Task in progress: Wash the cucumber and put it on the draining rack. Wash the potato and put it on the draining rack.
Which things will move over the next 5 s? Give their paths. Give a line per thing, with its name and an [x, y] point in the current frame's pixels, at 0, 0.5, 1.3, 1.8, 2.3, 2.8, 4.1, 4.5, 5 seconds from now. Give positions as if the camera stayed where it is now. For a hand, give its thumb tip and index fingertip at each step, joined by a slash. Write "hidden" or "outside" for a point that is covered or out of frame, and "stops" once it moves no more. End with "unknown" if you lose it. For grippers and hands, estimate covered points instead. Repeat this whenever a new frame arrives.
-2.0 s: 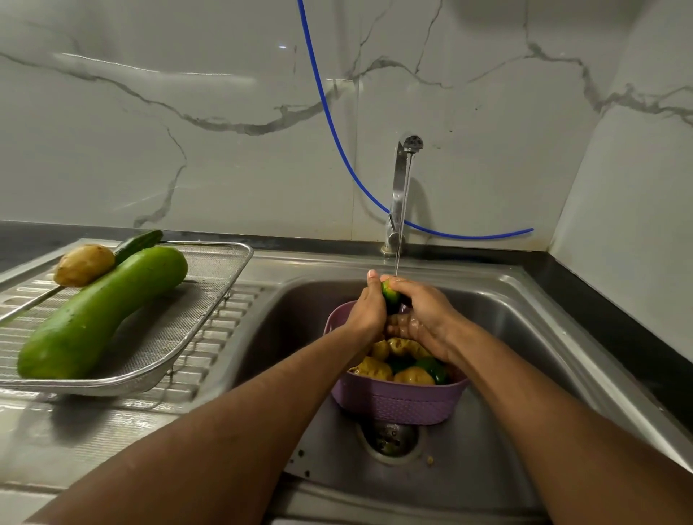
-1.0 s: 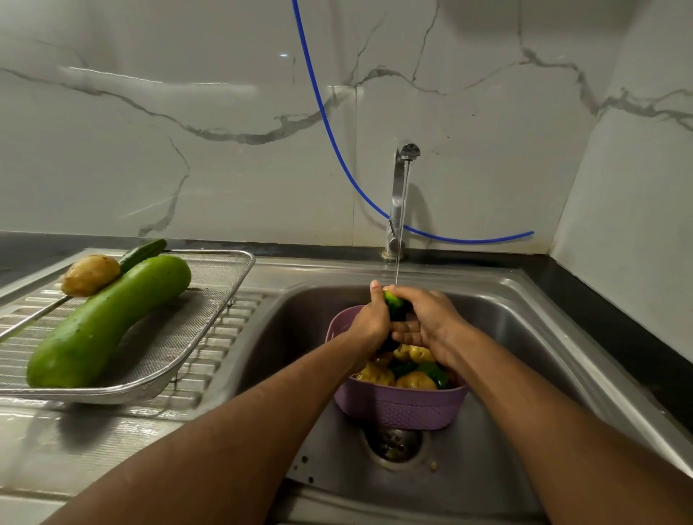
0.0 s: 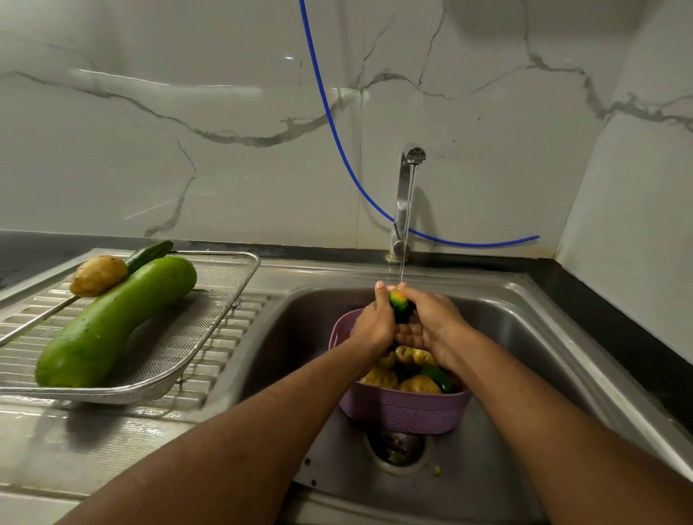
short bumpy cucumber: [400, 308] [403, 303] [402, 306] [446, 278] [435, 340] [410, 307] [194, 310] [195, 302] [195, 302]
left hand: [381, 283]/[404, 309] [406, 281]/[407, 304] [394, 289]/[404, 309] [444, 278]/[447, 295] [440, 317]/[429, 343] [421, 306]/[397, 303] [238, 259]/[205, 252] [393, 301]/[376, 295] [455, 381]/[438, 368]
right hand: [398, 286]/[393, 301] [412, 287]/[406, 286] [405, 286]/[396, 291] [465, 260]/[439, 270] [446, 312]/[427, 318] [432, 293]/[416, 328] [400, 339]/[405, 356] [412, 326]/[417, 332] [418, 333]/[422, 345]

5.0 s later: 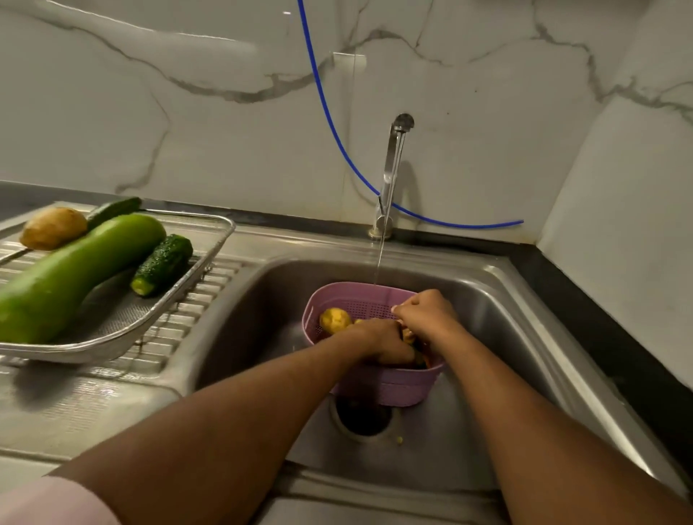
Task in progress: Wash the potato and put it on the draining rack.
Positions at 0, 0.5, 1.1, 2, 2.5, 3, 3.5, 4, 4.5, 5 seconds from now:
small yellow potato: [389, 362] [388, 361] [379, 283] [377, 274] [372, 276] [377, 274] [389, 279] [369, 265] stops
left hand: [425, 358]/[410, 344] [402, 367]/[392, 354] [371, 261]/[388, 281] [366, 259]/[369, 263] [360, 263]/[365, 264] [368, 256]/[377, 252] [385, 275]/[401, 268] [383, 276]/[376, 250] [380, 274]/[378, 257] [377, 267]/[384, 261]
right hand: [394, 309]/[397, 321] [392, 303]/[396, 320] [386, 261]/[374, 273] [380, 268]/[372, 264] [378, 268]/[372, 256] [383, 259]/[379, 258] [395, 259]/[392, 260] [381, 257]/[379, 258] [380, 265]/[377, 271] [385, 260]/[383, 262]

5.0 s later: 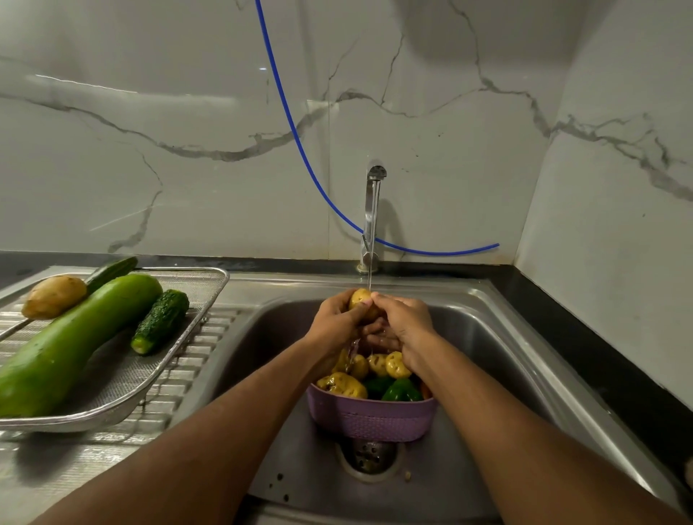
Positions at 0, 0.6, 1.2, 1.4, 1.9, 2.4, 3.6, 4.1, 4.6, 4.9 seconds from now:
small yellow potato: [362, 301] [370, 301] [373, 302] [367, 308] [373, 305] [380, 312] [366, 311] [372, 310] [362, 313] [367, 311]
left hand: [367, 303]/[373, 296] [368, 296]/[367, 283] [368, 297]/[371, 287] [360, 292]/[366, 292] [365, 304]/[378, 298] [373, 311]/[387, 305] [357, 311]/[365, 302] [358, 301]/[369, 302] [346, 296]/[357, 305] [352, 294]/[362, 303]
right hand: [374, 295]/[372, 296] [382, 295]/[376, 296] [382, 294]/[377, 294] [376, 301]/[370, 301] [376, 305]/[389, 285] [382, 310]/[387, 299] [373, 295]/[369, 295] [375, 292]/[374, 296] [370, 300]/[364, 310] [371, 298]/[366, 307]

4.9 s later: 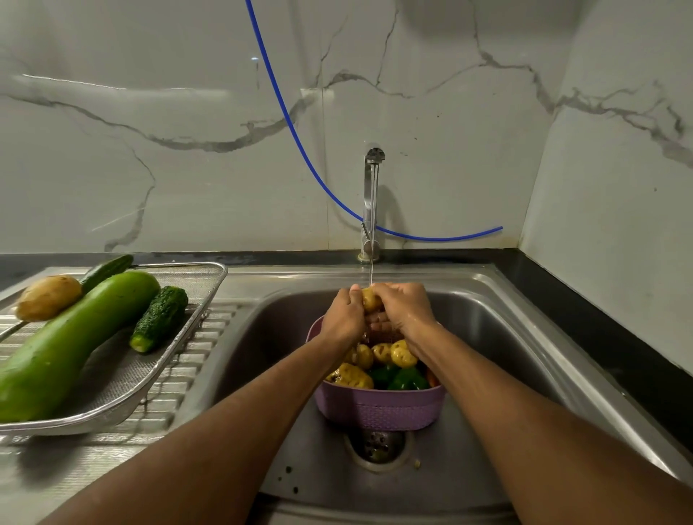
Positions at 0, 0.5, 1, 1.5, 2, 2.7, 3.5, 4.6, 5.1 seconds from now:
small yellow potato: [370, 300] [369, 312] [363, 314] [371, 306] [371, 301] [370, 296] [367, 293] [370, 304] [379, 294]
left hand: [355, 283]/[364, 293] [350, 294]/[361, 314] [342, 296]/[356, 317] [354, 293]/[373, 319] [353, 286]/[379, 322] [352, 286]/[374, 320] [348, 281]/[374, 316] [368, 293]/[371, 293] [368, 286]/[383, 298]
right hand: [374, 287]/[369, 297] [371, 302]/[369, 302] [370, 300]/[368, 304] [373, 282]/[371, 289] [377, 277]/[375, 288] [372, 277]/[370, 284] [371, 278]/[371, 274] [378, 286]/[370, 296] [380, 271]/[382, 288]

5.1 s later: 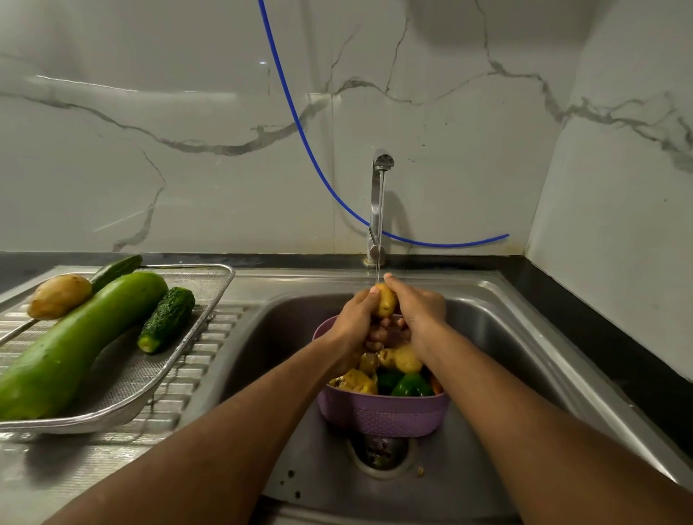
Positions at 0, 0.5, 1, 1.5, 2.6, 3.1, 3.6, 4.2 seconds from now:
small yellow potato: [384, 300] [373, 297] [373, 296] [373, 296] [382, 298] [373, 293] [386, 335] [390, 321]
left hand: [373, 291]/[388, 303] [367, 289]/[383, 295] [377, 284]/[374, 280] [356, 286]/[376, 287] [368, 277]/[390, 296] [362, 270]/[366, 309] [375, 314]/[375, 341] [390, 331]/[390, 306]
right hand: [386, 277]/[388, 293] [370, 288]/[370, 294] [381, 288]/[373, 297] [365, 301]/[372, 285] [375, 301]/[379, 283] [386, 268]/[380, 300] [399, 301]/[402, 333] [397, 292]/[387, 324]

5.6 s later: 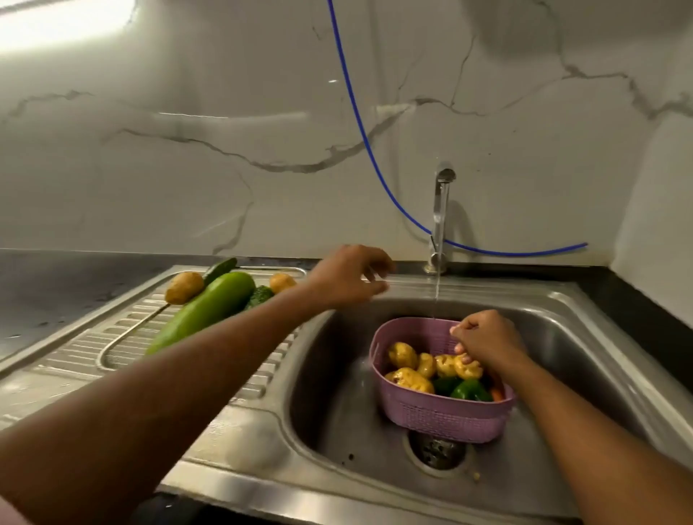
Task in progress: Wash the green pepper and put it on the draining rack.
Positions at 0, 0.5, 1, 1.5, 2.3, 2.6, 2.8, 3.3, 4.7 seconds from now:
green pepper: [471, 392] [471, 392] [472, 391] [440, 331] [441, 324] [444, 328] [443, 323] [436, 321] [435, 316]
left hand: [387, 284]/[394, 270] [462, 400]/[454, 388] [452, 397]/[458, 379] [429, 300]/[442, 320] [430, 298]/[445, 300] [431, 299]/[444, 312] [434, 295]/[445, 305] [423, 294]/[434, 303] [425, 300]/[421, 304]
right hand: [452, 330]/[453, 342] [457, 330]/[459, 337] [461, 328]/[463, 339] [440, 306]/[436, 295] [449, 294]/[448, 303] [450, 306]/[443, 314] [449, 295]/[445, 302] [446, 300]/[441, 301] [447, 296]/[446, 294]

